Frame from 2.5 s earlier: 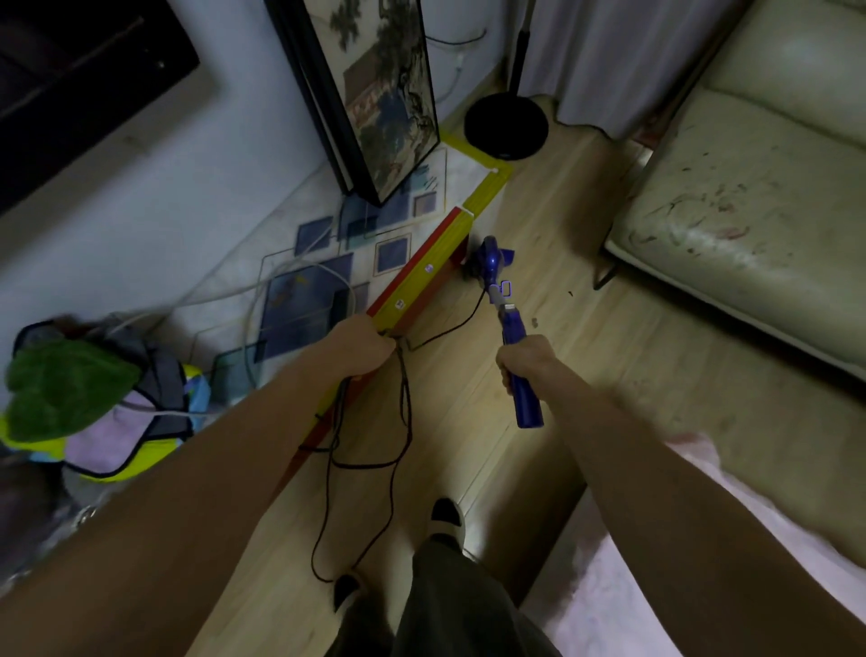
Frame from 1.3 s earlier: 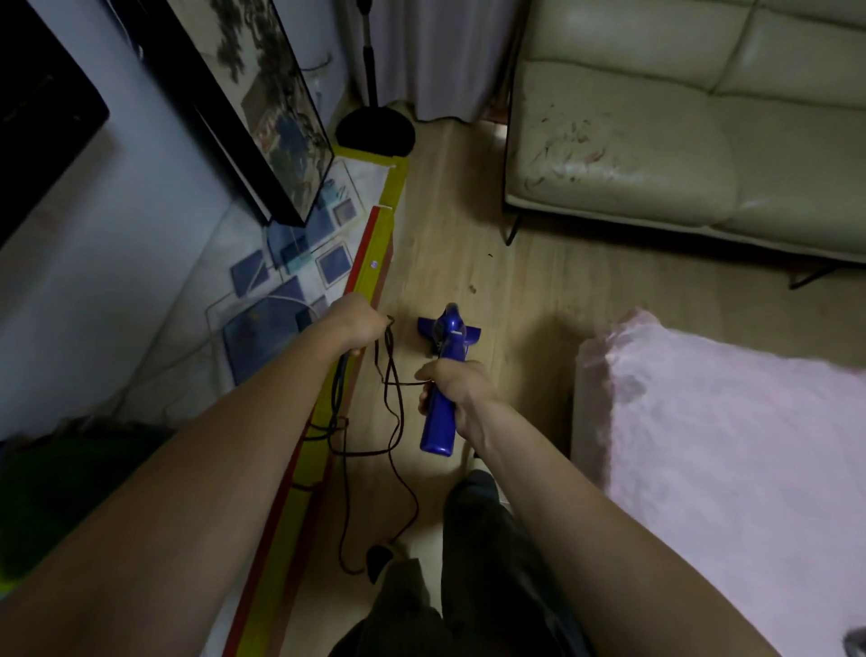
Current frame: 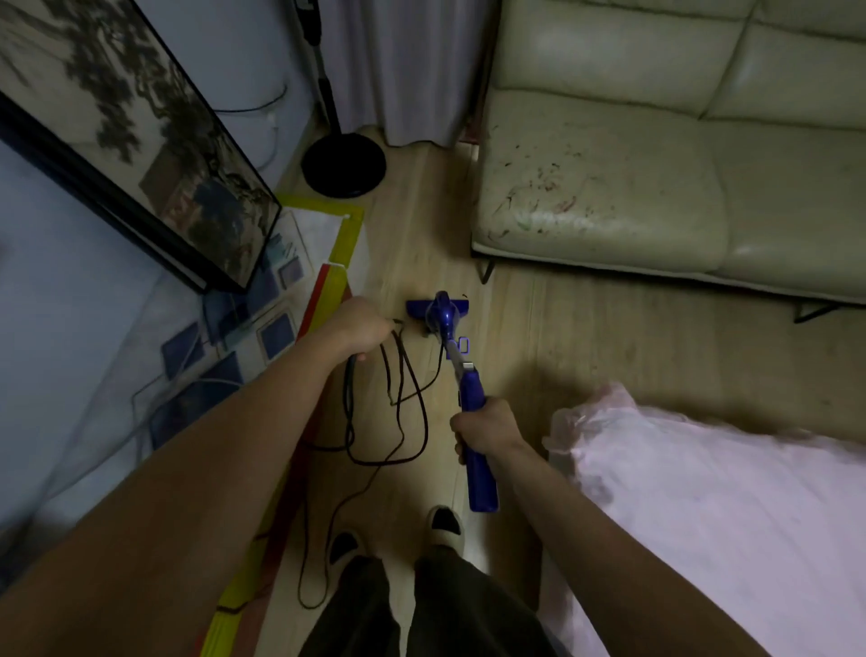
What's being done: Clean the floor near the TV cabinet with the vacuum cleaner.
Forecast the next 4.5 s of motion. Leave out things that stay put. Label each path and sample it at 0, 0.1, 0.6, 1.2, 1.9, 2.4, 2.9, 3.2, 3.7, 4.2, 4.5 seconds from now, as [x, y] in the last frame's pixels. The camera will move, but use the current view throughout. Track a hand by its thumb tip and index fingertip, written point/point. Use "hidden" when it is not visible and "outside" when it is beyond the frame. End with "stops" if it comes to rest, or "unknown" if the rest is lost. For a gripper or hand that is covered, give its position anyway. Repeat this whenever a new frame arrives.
blue stick vacuum cleaner: [464, 366] [464, 358] [408, 369] [403, 375] [403, 367] [456, 326] [462, 253] [476, 268] [464, 246] [447, 290] [382, 330]
black power cord: [402, 393] [382, 385] [332, 373] [314, 375] [313, 381] [386, 324] [396, 321] [409, 312] [399, 327] [390, 394] [312, 493]
left hand: [387, 325]/[382, 340] [377, 322]/[373, 337] [340, 295]/[327, 311] [324, 298]/[314, 314] [326, 305]/[312, 323] [403, 253]/[395, 268] [406, 251]/[388, 272] [421, 251]/[410, 270] [410, 264]/[398, 281] [438, 362]/[416, 366] [379, 435]/[374, 427]
right hand: [450, 429]/[461, 413] [455, 418]/[464, 402] [389, 424]/[403, 414] [394, 434]/[404, 431] [379, 427]/[403, 413] [449, 380]/[457, 369] [457, 303]/[464, 298] [467, 319]/[477, 311] [449, 295]/[463, 288] [422, 332]/[438, 331] [343, 357]/[362, 367]

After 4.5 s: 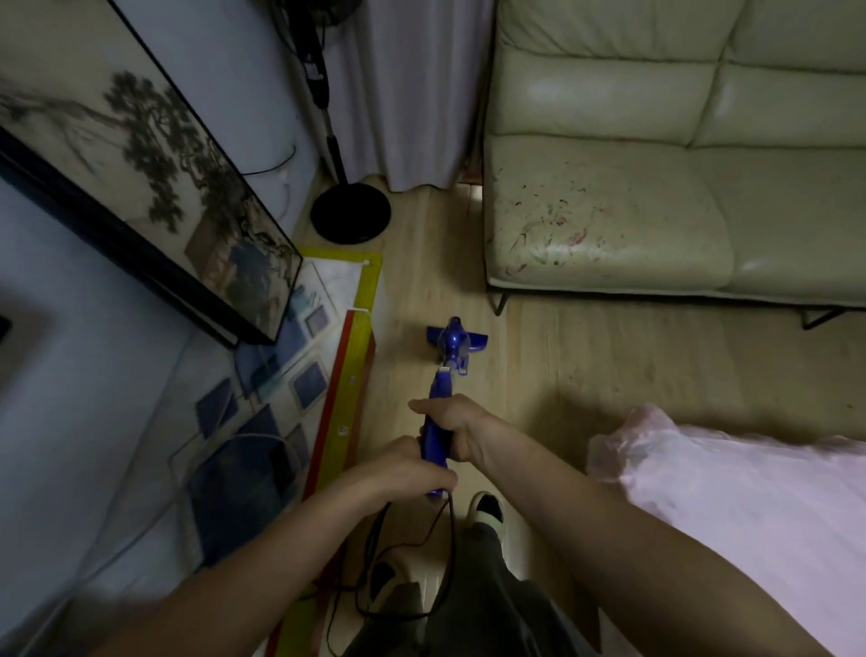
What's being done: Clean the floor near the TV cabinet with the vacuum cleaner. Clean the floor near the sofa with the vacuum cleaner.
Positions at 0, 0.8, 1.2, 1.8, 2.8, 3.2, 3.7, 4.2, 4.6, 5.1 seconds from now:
blue stick vacuum cleaner: [444, 377] [381, 391] [453, 354] [595, 265] [496, 255] [548, 334] [596, 353] [658, 344] [678, 337] [670, 399]
black power cord: [399, 549] [324, 499] [365, 427] [510, 316] [453, 304] [445, 318] [526, 343] [580, 342] [581, 350] [579, 395]
left hand: [458, 482]/[448, 474] [278, 449]/[278, 436] [355, 377]/[364, 367] [514, 275]/[522, 267] [496, 261]/[453, 266] [468, 255]/[468, 264] [518, 269]/[512, 276] [562, 275]/[562, 283] [556, 280]/[562, 289] [558, 329]/[565, 339]
right hand: [407, 405]/[422, 413] [357, 374]/[351, 381] [431, 338]/[437, 346] [563, 255]/[564, 260] [488, 245]/[493, 245] [525, 341]/[526, 338] [572, 377]/[585, 380] [630, 357]/[632, 357] [660, 363]/[668, 363] [634, 415]/[640, 410]

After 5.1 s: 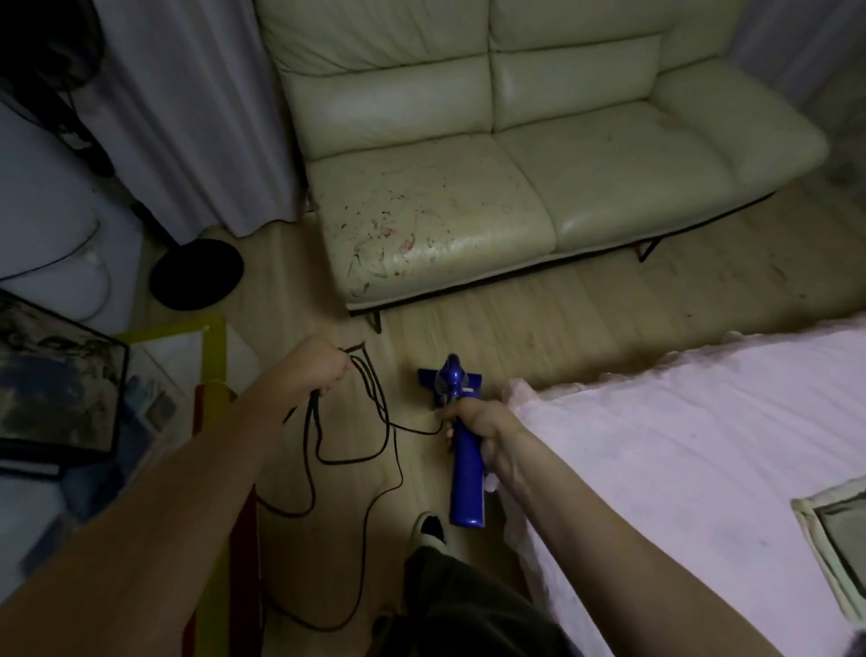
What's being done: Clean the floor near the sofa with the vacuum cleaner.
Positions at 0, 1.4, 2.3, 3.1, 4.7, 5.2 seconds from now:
blue stick vacuum cleaner: [464, 397] [523, 234] [476, 224] [512, 246] [398, 189] [445, 224]
black power cord: [383, 423] [404, 290] [388, 221] [453, 216] [401, 191] [401, 199]
left hand: [347, 362]/[350, 372] [378, 251]/[380, 254] [411, 174]/[412, 175] [483, 173]/[480, 186] [444, 159]/[441, 176] [444, 168]/[441, 181]
right hand: [436, 424]/[441, 418] [498, 236]/[503, 239] [446, 217]/[458, 228] [486, 256]/[490, 260] [377, 171]/[385, 184] [421, 212]/[428, 226]

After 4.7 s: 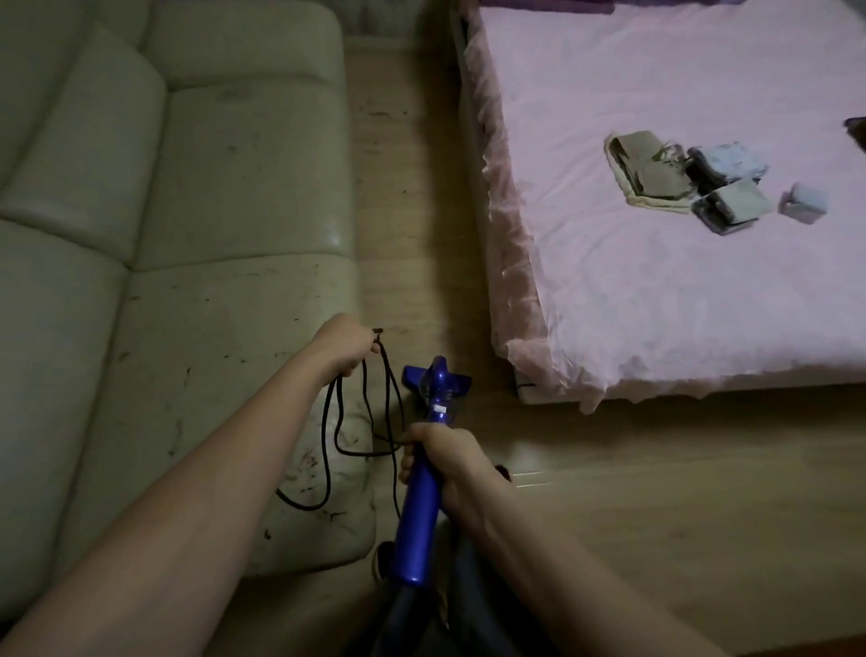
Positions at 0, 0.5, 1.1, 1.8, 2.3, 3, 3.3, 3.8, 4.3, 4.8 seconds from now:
blue stick vacuum cleaner: [437, 417] [458, 367] [511, 382] [533, 259] [512, 198] [462, 108] [454, 74] [455, 72] [462, 102] [449, 110]
black power cord: [379, 417] [388, 420] [401, 393] [449, 263] [452, 203] [417, 100] [412, 93] [410, 91] [417, 124] [417, 145]
left hand: [358, 339]/[370, 353] [371, 344]/[372, 354] [392, 295]/[398, 311] [436, 194]/[429, 211] [424, 143]/[422, 158] [403, 57]/[404, 63] [393, 58]/[393, 68] [389, 57]/[386, 69] [390, 71]/[388, 86] [396, 81]/[390, 95]
right hand: [399, 445]/[400, 438] [431, 394]/[437, 391] [500, 409]/[500, 404] [538, 290]/[537, 290] [513, 220]/[515, 221] [460, 126]/[463, 132] [452, 92]/[455, 94] [454, 90]/[456, 97] [451, 115]/[453, 124] [432, 119]/[434, 122]

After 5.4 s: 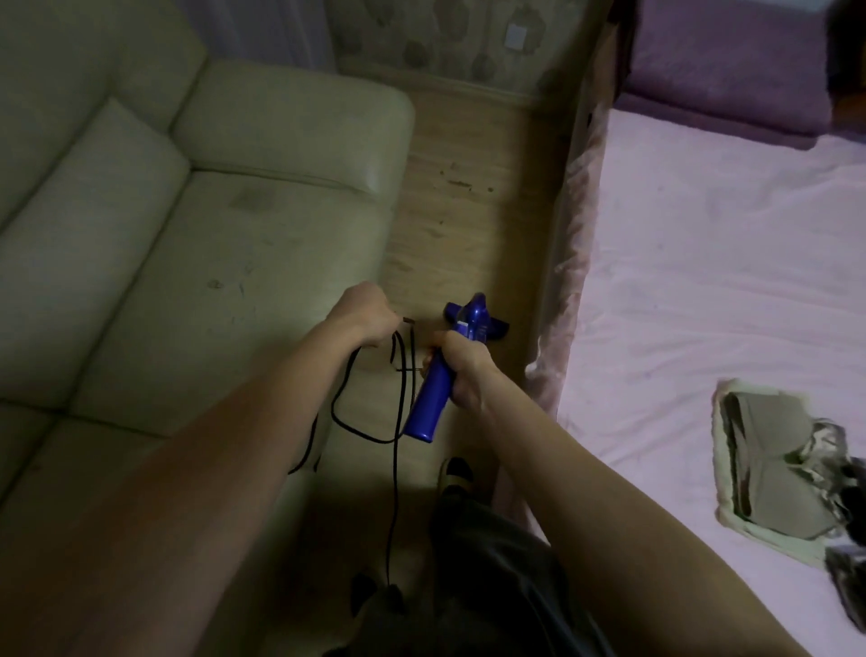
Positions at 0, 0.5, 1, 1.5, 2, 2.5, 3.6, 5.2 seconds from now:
blue stick vacuum cleaner: [460, 333] [515, 271] [482, 309] [409, 474] [397, 398] [432, 285] [387, 447] [476, 147]
black power cord: [401, 396] [415, 349] [379, 398] [336, 489] [325, 471] [330, 378] [285, 486] [400, 183]
left hand: [396, 317]/[389, 329] [404, 285]/[398, 303] [360, 320]/[356, 341] [318, 387]/[311, 412] [303, 382]/[292, 402] [315, 323]/[305, 345] [246, 396]/[236, 417] [396, 113]/[396, 129]
right hand: [423, 349]/[430, 344] [488, 290]/[503, 298] [453, 335]/[469, 325] [386, 513]/[402, 489] [382, 435]/[393, 426] [435, 323]/[446, 314] [362, 471]/[387, 451] [471, 177]/[479, 173]

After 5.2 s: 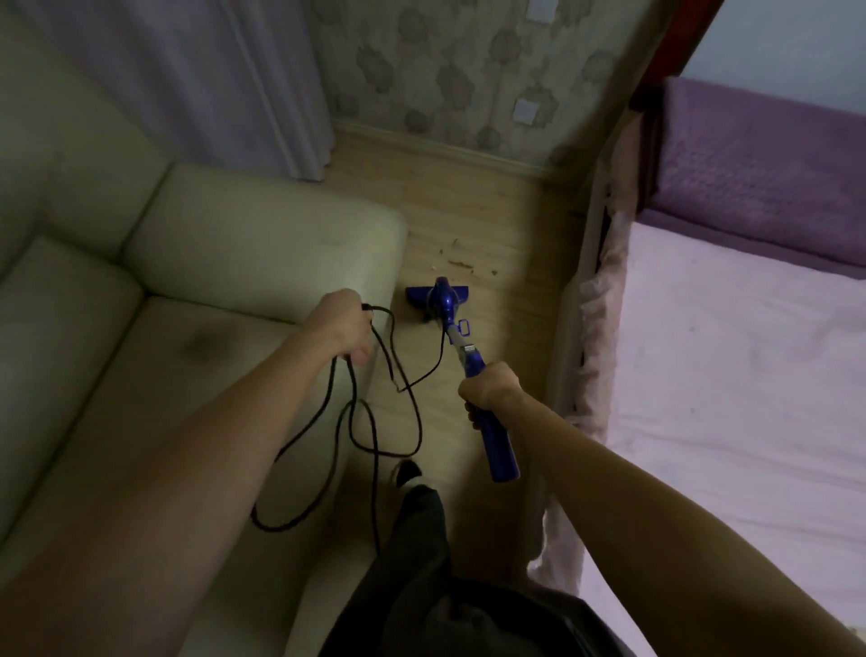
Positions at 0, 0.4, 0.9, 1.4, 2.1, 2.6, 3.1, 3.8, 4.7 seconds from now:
blue stick vacuum cleaner: [468, 352] [473, 251] [491, 155] [496, 183] [536, 273] [495, 226] [468, 140] [470, 101] [475, 105]
black power cord: [365, 413] [383, 282] [468, 183] [449, 211] [449, 271] [448, 232] [451, 167] [445, 156] [443, 149]
left hand: [364, 319]/[364, 336] [381, 192]/[390, 212] [430, 137]/[434, 152] [418, 158]/[413, 174] [455, 190]/[452, 203] [430, 162]/[435, 168] [422, 122]/[419, 137] [419, 117]/[417, 135] [418, 99]/[422, 114]
right hand: [460, 393]/[472, 387] [471, 286]/[480, 279] [497, 184]/[503, 180] [501, 215]/[505, 210] [547, 302]/[547, 302] [498, 259]/[506, 253] [472, 171]/[477, 167] [477, 126]/[478, 127] [487, 125]/[490, 132]

